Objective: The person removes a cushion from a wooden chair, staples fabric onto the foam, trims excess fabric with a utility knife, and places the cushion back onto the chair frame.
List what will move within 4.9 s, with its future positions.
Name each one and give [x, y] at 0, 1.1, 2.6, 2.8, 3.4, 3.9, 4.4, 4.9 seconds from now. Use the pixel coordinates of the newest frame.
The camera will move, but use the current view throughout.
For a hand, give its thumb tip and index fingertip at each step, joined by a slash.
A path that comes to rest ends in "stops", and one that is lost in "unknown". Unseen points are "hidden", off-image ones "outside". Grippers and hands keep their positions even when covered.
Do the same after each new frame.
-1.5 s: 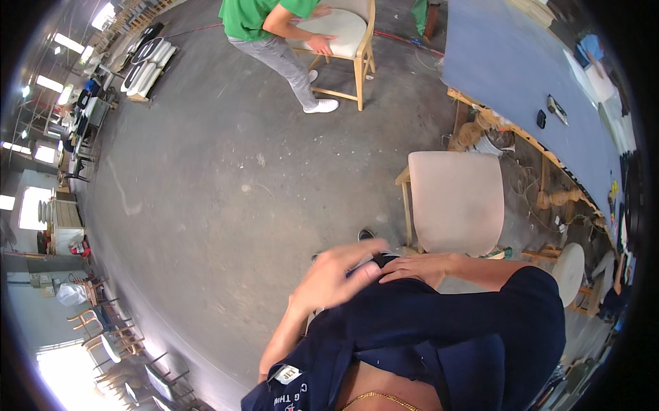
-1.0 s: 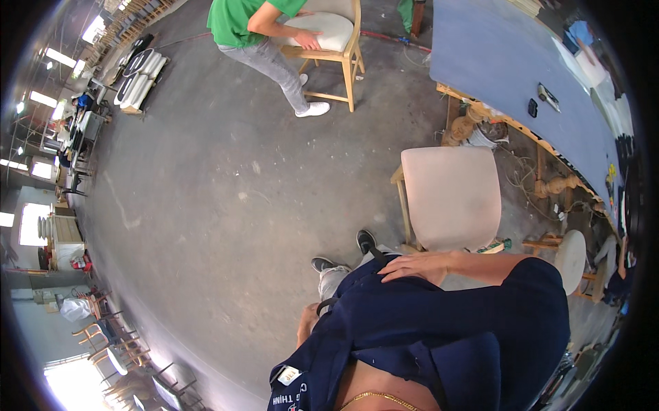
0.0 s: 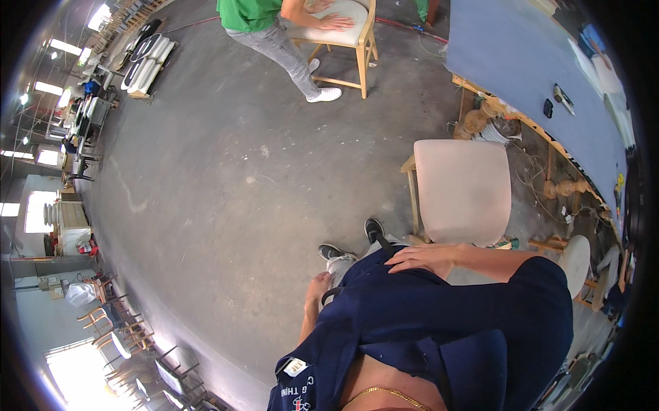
left hand: [329, 273]/[327, 272] [329, 272]/[328, 271] [331, 271]/[329, 270] [331, 271]/[329, 270] [331, 271]/[329, 270] [325, 265]/[325, 264] [312, 263]/[315, 265] [275, 151]/[273, 155]

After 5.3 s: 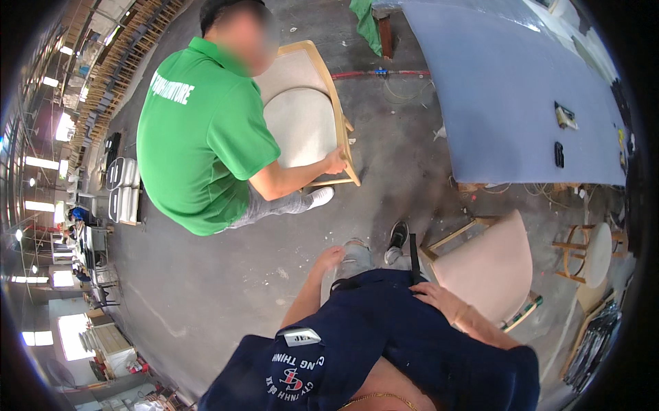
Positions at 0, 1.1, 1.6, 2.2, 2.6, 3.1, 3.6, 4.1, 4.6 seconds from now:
cream fabric seat cushion: [301, 126] [301, 126] [301, 126] [299, 107] [263, 63] [308, 59] [395, 290] outside outside
left hand: [344, 248]/[343, 248] [338, 200]/[338, 203] [341, 178]/[338, 181] [330, 130]/[325, 130] [242, 148]/[253, 138] [255, 102]/[271, 94] [356, 210]/[365, 214] [478, 381]/[472, 383] [544, 403]/[537, 404]
right hand: [424, 322]/[410, 296] [378, 280]/[380, 259] [385, 281]/[389, 259] [391, 278]/[397, 254] [403, 245]/[405, 219] [321, 59]/[286, 25] [399, 349]/[443, 354] outside outside

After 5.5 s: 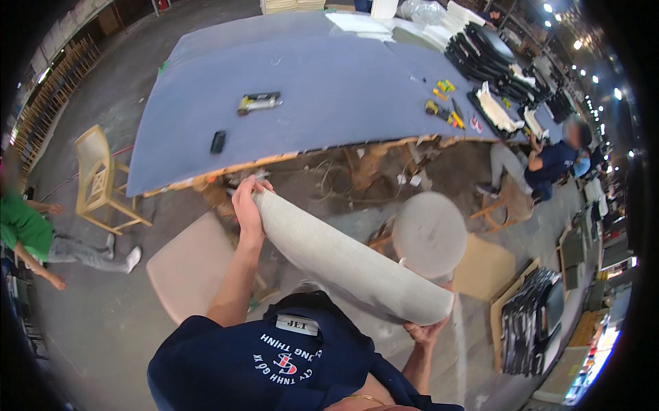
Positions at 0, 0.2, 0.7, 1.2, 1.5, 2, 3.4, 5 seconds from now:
cream fabric seat cushion: [350, 259] [390, 164] [370, 83] [364, 90] [369, 86] [365, 68] [368, 76] [360, 66]
left hand: [255, 177]/[263, 190] [327, 67]/[333, 77] [392, 58]/[367, 36] [360, 27]/[350, 26] [370, 10]/[363, 10] [386, 30]/[372, 34] [374, 29]/[355, 19] [366, 41]/[350, 50]
right hand: [403, 324]/[440, 285] [442, 177]/[467, 157] [379, 22]/[383, 21] [343, 21]/[345, 31] [352, 34]/[354, 38] [376, 59]/[375, 61] [380, 42]/[381, 41] [372, 44]/[371, 45]

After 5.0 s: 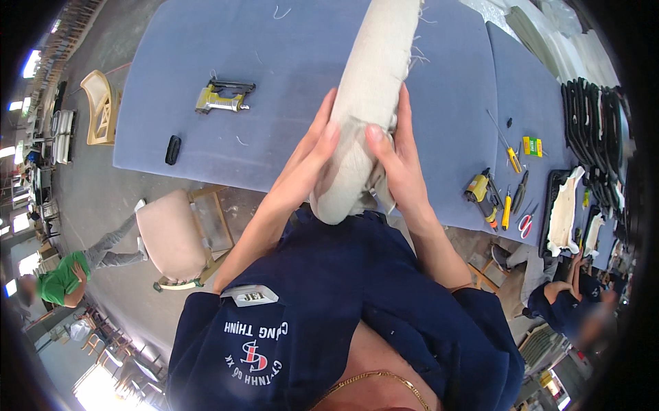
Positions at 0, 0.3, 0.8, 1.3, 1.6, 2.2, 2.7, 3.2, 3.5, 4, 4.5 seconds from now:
cream fabric seat cushion: [369, 108] [353, 100] [362, 100] [354, 97] [347, 94] [359, 77] [364, 82] [356, 74] [359, 76] [354, 70] [356, 70]
yellow staple gun with air hose: [482, 193] [482, 193] [482, 193] [482, 193] [482, 193] [482, 193] [482, 193] [485, 196] [482, 193] [485, 51] [441, 4]
left hand: [339, 130]/[332, 95] [341, 138]/[321, 96] [349, 192]/[324, 98] [412, 0]/outside [420, 62]/[405, 30] [397, 156]/[396, 117] outside [399, 84]/[393, 63] [406, 106]/[394, 80] [400, 134]/[386, 109] [405, 129]/[385, 112]
right hand: [356, 140]/[398, 90] [328, 166]/[382, 96] [353, 143]/[388, 92] [326, 177]/[381, 101] [323, 177]/[373, 99] outside [288, 118]/[308, 83] [478, 198]/[490, 182] [476, 209]/[486, 186] [478, 76]/[484, 61] [438, 30]/[453, 11]

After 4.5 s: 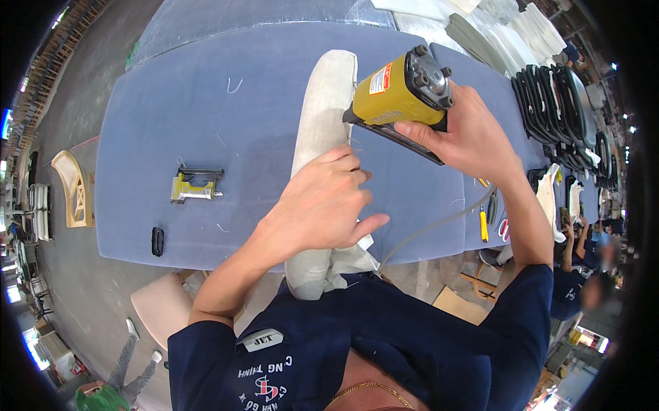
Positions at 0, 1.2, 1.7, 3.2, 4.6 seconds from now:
cream fabric seat cushion: [322, 170] [347, 285] [354, 301] [335, 259] [360, 223]
yellow staple gun with air hose: [402, 103] [404, 238] stops
left hand: [377, 220]/[356, 205] [358, 243]/[369, 212] [379, 241]/[385, 234] [374, 242]/[330, 149] [344, 285]/[302, 221]
right hand: [398, 127]/[410, 94] [365, 233]/[363, 163] [376, 259]/[348, 200] [386, 165]/[377, 143] [339, 234]/[352, 171]

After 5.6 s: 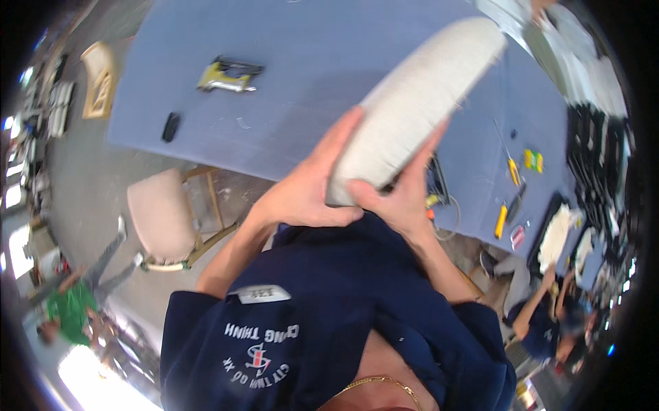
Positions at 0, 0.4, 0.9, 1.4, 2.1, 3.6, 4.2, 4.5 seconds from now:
cream fabric seat cushion: [412, 113] [386, 120] [380, 98] [384, 121] [401, 106] [391, 94] [391, 89] [335, 124]
left hand: [360, 210]/[360, 115] [378, 151]/[353, 109] [366, 151]/[346, 106] [348, 216]/[334, 123] [372, 139]/[359, 84] [354, 194]/[339, 92] [387, 107]/[372, 27] [264, 178]/[248, 113]
right hand: [351, 182]/[440, 118] [388, 152]/[434, 113] [358, 167]/[401, 118] [339, 222]/[397, 135] [412, 126]/[432, 99] [387, 150]/[428, 92] [406, 114]/[407, 109] [406, 120]/[389, 113]

